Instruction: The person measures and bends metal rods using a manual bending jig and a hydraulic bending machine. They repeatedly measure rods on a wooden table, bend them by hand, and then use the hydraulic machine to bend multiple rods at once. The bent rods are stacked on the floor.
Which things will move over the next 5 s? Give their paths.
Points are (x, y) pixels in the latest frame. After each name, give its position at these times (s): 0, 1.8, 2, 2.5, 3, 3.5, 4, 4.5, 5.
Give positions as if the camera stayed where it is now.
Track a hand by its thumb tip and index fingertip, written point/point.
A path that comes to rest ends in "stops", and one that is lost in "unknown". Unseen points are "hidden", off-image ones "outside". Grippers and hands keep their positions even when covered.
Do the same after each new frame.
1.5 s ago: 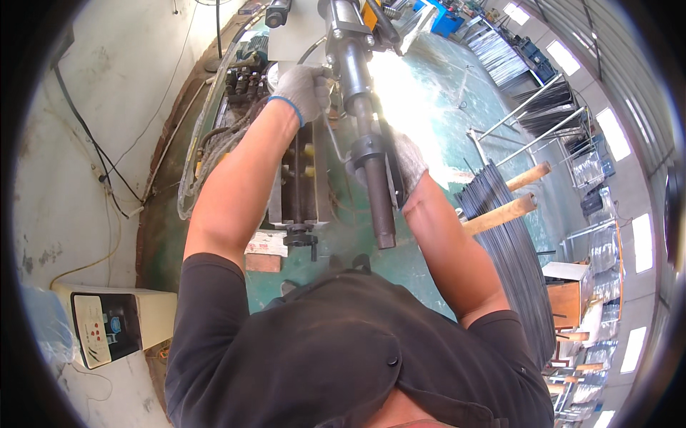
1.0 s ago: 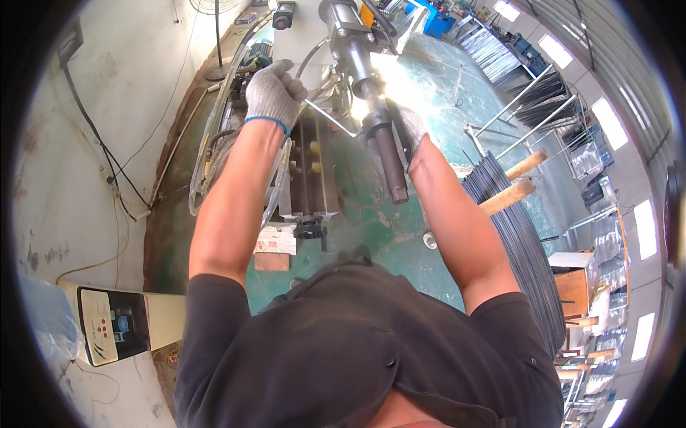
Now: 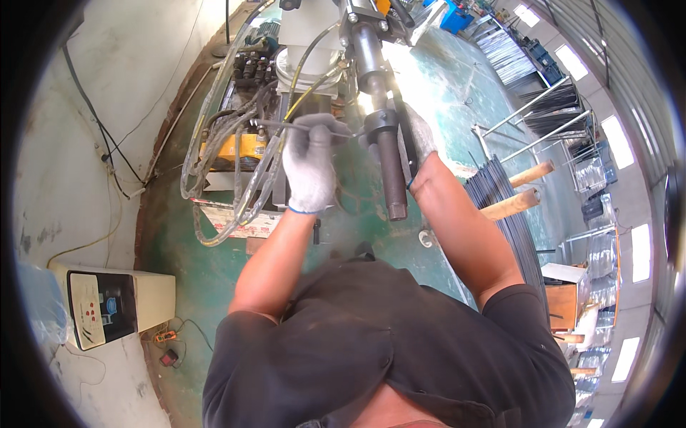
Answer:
L-shaped silver hex key: (305, 128) (344, 110) (346, 109) (340, 104) (345, 107) (340, 111) (348, 107) (345, 104) (335, 107)
left hand: (326, 129)/(330, 121) (342, 105)/(355, 109) (344, 101)/(358, 107) (341, 98)/(354, 102) (346, 98)/(356, 102) (345, 104)/(353, 107) (350, 98)/(360, 106) (350, 99)/(358, 103) (338, 102)/(347, 105)
right hand: (394, 101)/(375, 111) (404, 107)/(384, 123) (403, 107)/(385, 122) (410, 104)/(373, 123) (417, 107)/(373, 121) (416, 111)/(373, 123) (417, 112)/(375, 127) stops

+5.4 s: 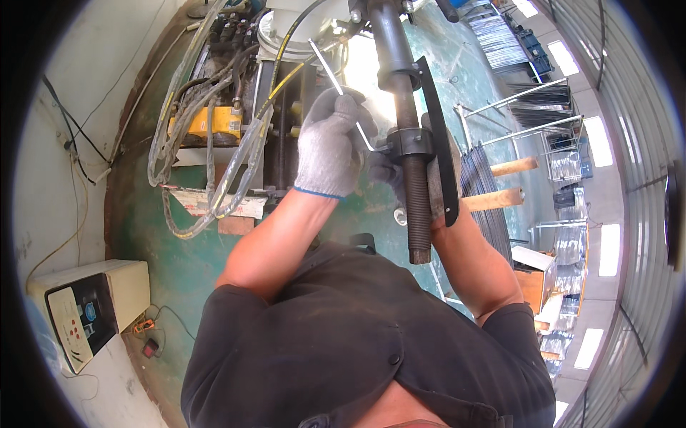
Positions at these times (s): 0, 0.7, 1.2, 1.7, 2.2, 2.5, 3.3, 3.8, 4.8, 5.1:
L-shaped silver hex key: (344, 98) (337, 99) (332, 95) (331, 91) (334, 105) (329, 97) (328, 98) (320, 107) (354, 201) (405, 117)
left hand: (346, 93)/(358, 97) (302, 34)/(315, 38) (311, 39)/(313, 31) (301, 28)/(315, 31) (305, 35)/(314, 49) (288, 26)/(303, 36) (277, 27)/(275, 50) (269, 32)/(279, 59) (303, 177)/(315, 185) (331, 123)/(339, 128)
right hand: (430, 116)/(389, 129) (425, 115)/(391, 128) (427, 113)/(388, 123) (431, 111)/(389, 114) (418, 105)/(387, 124) (413, 105)/(387, 125) (409, 91)/(382, 112) (412, 103)/(385, 123) (378, 202)/(372, 198) (425, 126)/(421, 124)

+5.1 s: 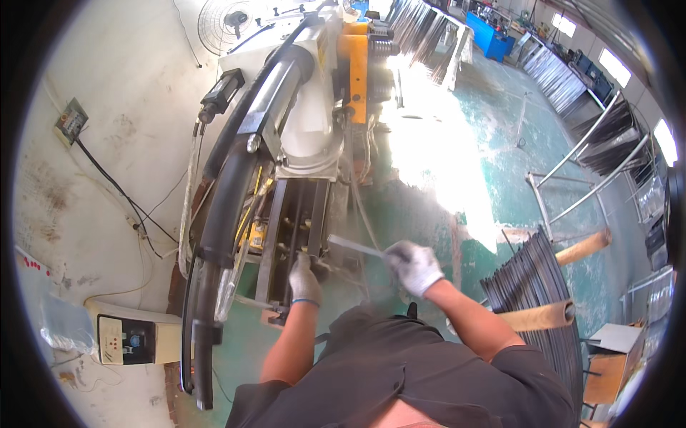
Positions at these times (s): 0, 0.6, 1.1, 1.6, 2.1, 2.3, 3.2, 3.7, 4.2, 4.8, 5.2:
left hand: (303, 253)/(314, 258) (300, 267)/(304, 269) (368, 236)/(373, 239) (414, 254)/(412, 257) (489, 255)/(486, 256) (504, 239)/(498, 238) (540, 212)/(537, 210) (548, 226)/(545, 223) (538, 218)/(537, 216) (550, 235)/(548, 233) (546, 246)/(541, 243)
right hand: (390, 256)/(389, 253) (312, 9)/(314, 6) (252, 38)/(254, 37) (273, 41)/(266, 39) (438, 248)/(432, 254) (472, 256)/(465, 264) (510, 224)/(505, 229) (538, 246)/(533, 259) (530, 259)/(526, 268) (529, 257)/(522, 261) (536, 257)/(524, 254)

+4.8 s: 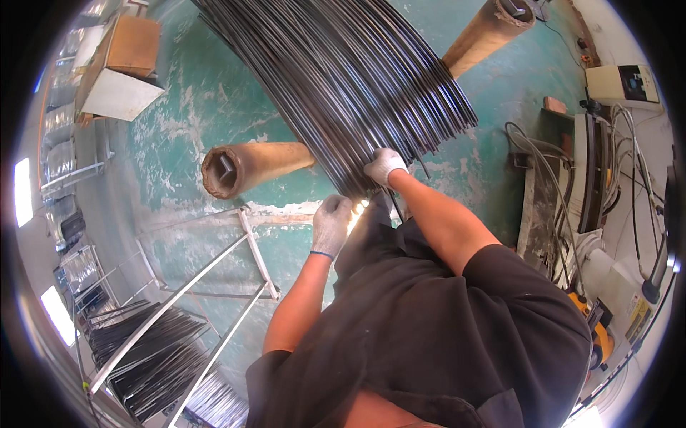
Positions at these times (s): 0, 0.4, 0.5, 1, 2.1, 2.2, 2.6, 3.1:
bunch of long dark metal rods: (322, 91) (329, 95) (330, 105) (321, 101) (390, 108) (387, 115) (446, 181) (546, 308)
left hand: (348, 202)/(349, 206) (362, 180)/(366, 186) (366, 159)/(373, 166) (373, 154)/(374, 151) (440, 137)/(448, 142) (419, 124)/(427, 129) (466, 156)/(461, 159) (600, 221)/(599, 222)
right hand: (370, 166)/(377, 161) (371, 163)/(385, 169) (370, 178)/(385, 181) (406, 174)/(411, 172) (488, 265)/(496, 261) (494, 306)/(499, 301) (493, 308)/(496, 310) (513, 353)/(517, 349)

